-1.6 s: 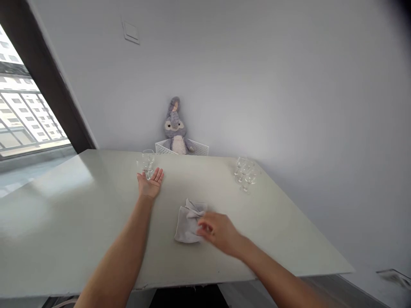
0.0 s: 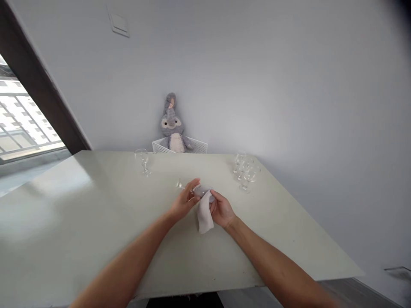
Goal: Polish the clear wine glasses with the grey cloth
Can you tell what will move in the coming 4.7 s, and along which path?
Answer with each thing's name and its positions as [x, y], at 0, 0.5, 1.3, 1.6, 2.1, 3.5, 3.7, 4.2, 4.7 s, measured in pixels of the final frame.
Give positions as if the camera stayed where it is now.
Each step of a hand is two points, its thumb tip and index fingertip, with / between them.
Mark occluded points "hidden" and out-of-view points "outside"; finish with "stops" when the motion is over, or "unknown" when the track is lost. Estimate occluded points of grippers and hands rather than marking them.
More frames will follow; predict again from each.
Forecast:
grey cloth: [205, 211] [207, 211] [201, 211] [202, 205] [211, 202] [210, 187] [206, 200] [197, 196] [183, 215]
clear wine glass: [195, 189] [198, 192] [198, 189] [200, 192] [203, 187] [208, 182] [202, 184] [193, 191] [172, 177]
left hand: [200, 196]/[200, 183] [201, 196]/[202, 183] [200, 195]/[203, 184] [197, 193]/[199, 184] [188, 190]/[190, 187] [205, 197]/[208, 188] [201, 189]/[199, 181] [188, 181]/[187, 184] [175, 178]/[164, 172]
right hand: [210, 190]/[204, 195] [210, 193]/[205, 197] [207, 194]/[203, 199] [200, 202]/[201, 207] [211, 193]/[214, 198] [208, 193]/[209, 191] [206, 197]/[206, 194] [205, 201]/[197, 198] [194, 216]/[190, 203]

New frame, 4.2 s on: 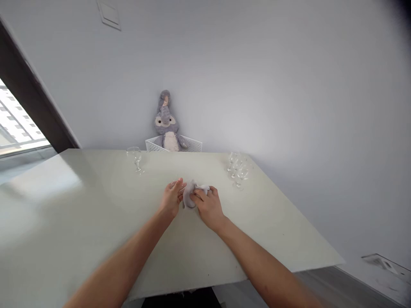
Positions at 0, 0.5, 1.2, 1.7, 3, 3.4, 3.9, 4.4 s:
grey cloth: [191, 194] [177, 213] [181, 211] [181, 211] [209, 182] [195, 194] [206, 187] [192, 208]
clear wine glass: [186, 188] [165, 175] [245, 186] [251, 187] stops
clear wine glass: [135, 158] [135, 158] [135, 158] [135, 158] [156, 156] [182, 180] [182, 185] [188, 188]
left hand: [181, 179]/[181, 182] [169, 175]/[157, 170] [176, 180]/[170, 174] [154, 176]/[152, 175] [149, 155]/[153, 158] [185, 182]/[181, 174] [193, 190]/[184, 178] [193, 193]/[189, 180]
right hand: [199, 199]/[190, 196] [187, 214]/[183, 200] [236, 194]/[237, 201] [250, 194]/[250, 196] [223, 171]/[223, 179] [195, 191]/[193, 187] [214, 178]/[210, 180] [192, 204]/[187, 202]

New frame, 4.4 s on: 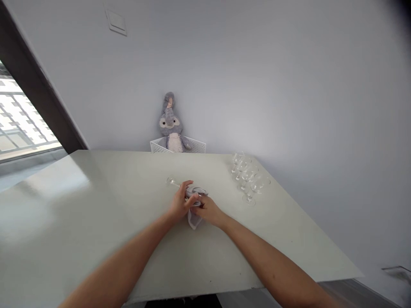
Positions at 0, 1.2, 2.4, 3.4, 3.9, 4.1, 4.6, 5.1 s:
grey cloth: [195, 210] [194, 199] [198, 202] [205, 198] [202, 195] [201, 194] [197, 202] [188, 194]
clear wine glass: [191, 190] [190, 190] [197, 191] [204, 195] [204, 185] [206, 182] [191, 189] [177, 184]
left hand: [196, 195]/[193, 182] [189, 182]/[195, 184] [187, 193]/[189, 189] [195, 196]/[194, 196] [199, 196]/[197, 200] [201, 196]/[199, 198] [189, 184]/[191, 180] [177, 177]/[175, 175]
right hand: [194, 206]/[190, 203] [192, 204]/[191, 200] [201, 203]/[198, 201] [209, 183]/[205, 189] unknown

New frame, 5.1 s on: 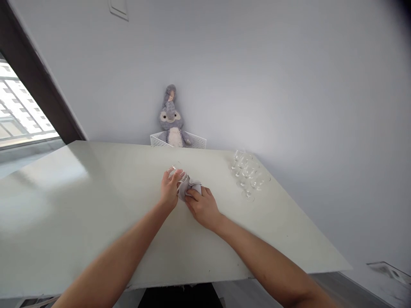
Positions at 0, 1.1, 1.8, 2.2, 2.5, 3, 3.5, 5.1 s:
grey cloth: [190, 187] [193, 215] [193, 215] [193, 215] [193, 215] [185, 200] [201, 162] [156, 184]
clear wine glass: [179, 177] [198, 193] [267, 200] stops
left hand: [178, 170]/[176, 169] [204, 206]/[194, 178] [201, 195]/[200, 177] [205, 196]/[206, 178] [196, 205]/[197, 188] [160, 256]/[167, 248] [163, 267]/[172, 261] unknown
right hand: [189, 203]/[185, 198] [196, 191]/[196, 192] [258, 205]/[257, 205] [259, 205]/[260, 207] [258, 219]/[260, 223] [187, 201]/[187, 195] [200, 165]/[202, 162] [156, 189]/[154, 181]

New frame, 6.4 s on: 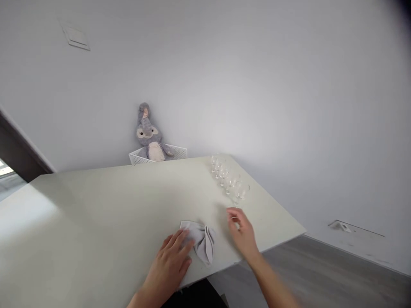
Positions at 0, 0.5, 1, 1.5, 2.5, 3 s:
clear wine glass: [226, 178] [226, 178] [226, 178] [219, 174] [136, 171] [128, 175]
clear wine glass: [232, 185] [232, 185] [231, 188] [224, 182] [138, 179] [124, 180]
clear wine glass: [240, 192] [228, 189] [184, 195] [176, 192] [128, 196] [125, 193]
left hand: [187, 255]/[195, 242] [166, 241]/[167, 234] [190, 209]/[184, 198] [182, 201]/[182, 196] [135, 202]/[135, 198] [131, 201]/[130, 197]
right hand: [230, 219]/[226, 210] [222, 206]/[220, 198] [229, 192]/[233, 183] [217, 191]/[216, 181] [136, 194]/[139, 180] [169, 194]/[167, 185]

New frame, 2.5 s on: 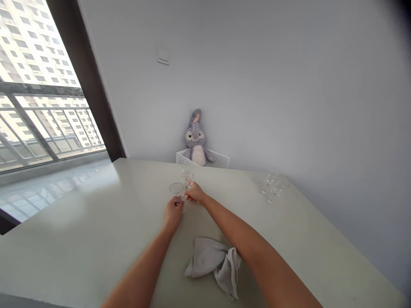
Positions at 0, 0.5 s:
clear wine glass: [187, 180] [176, 178]
right hand: [183, 194]/[186, 180] [215, 205]/[213, 194]

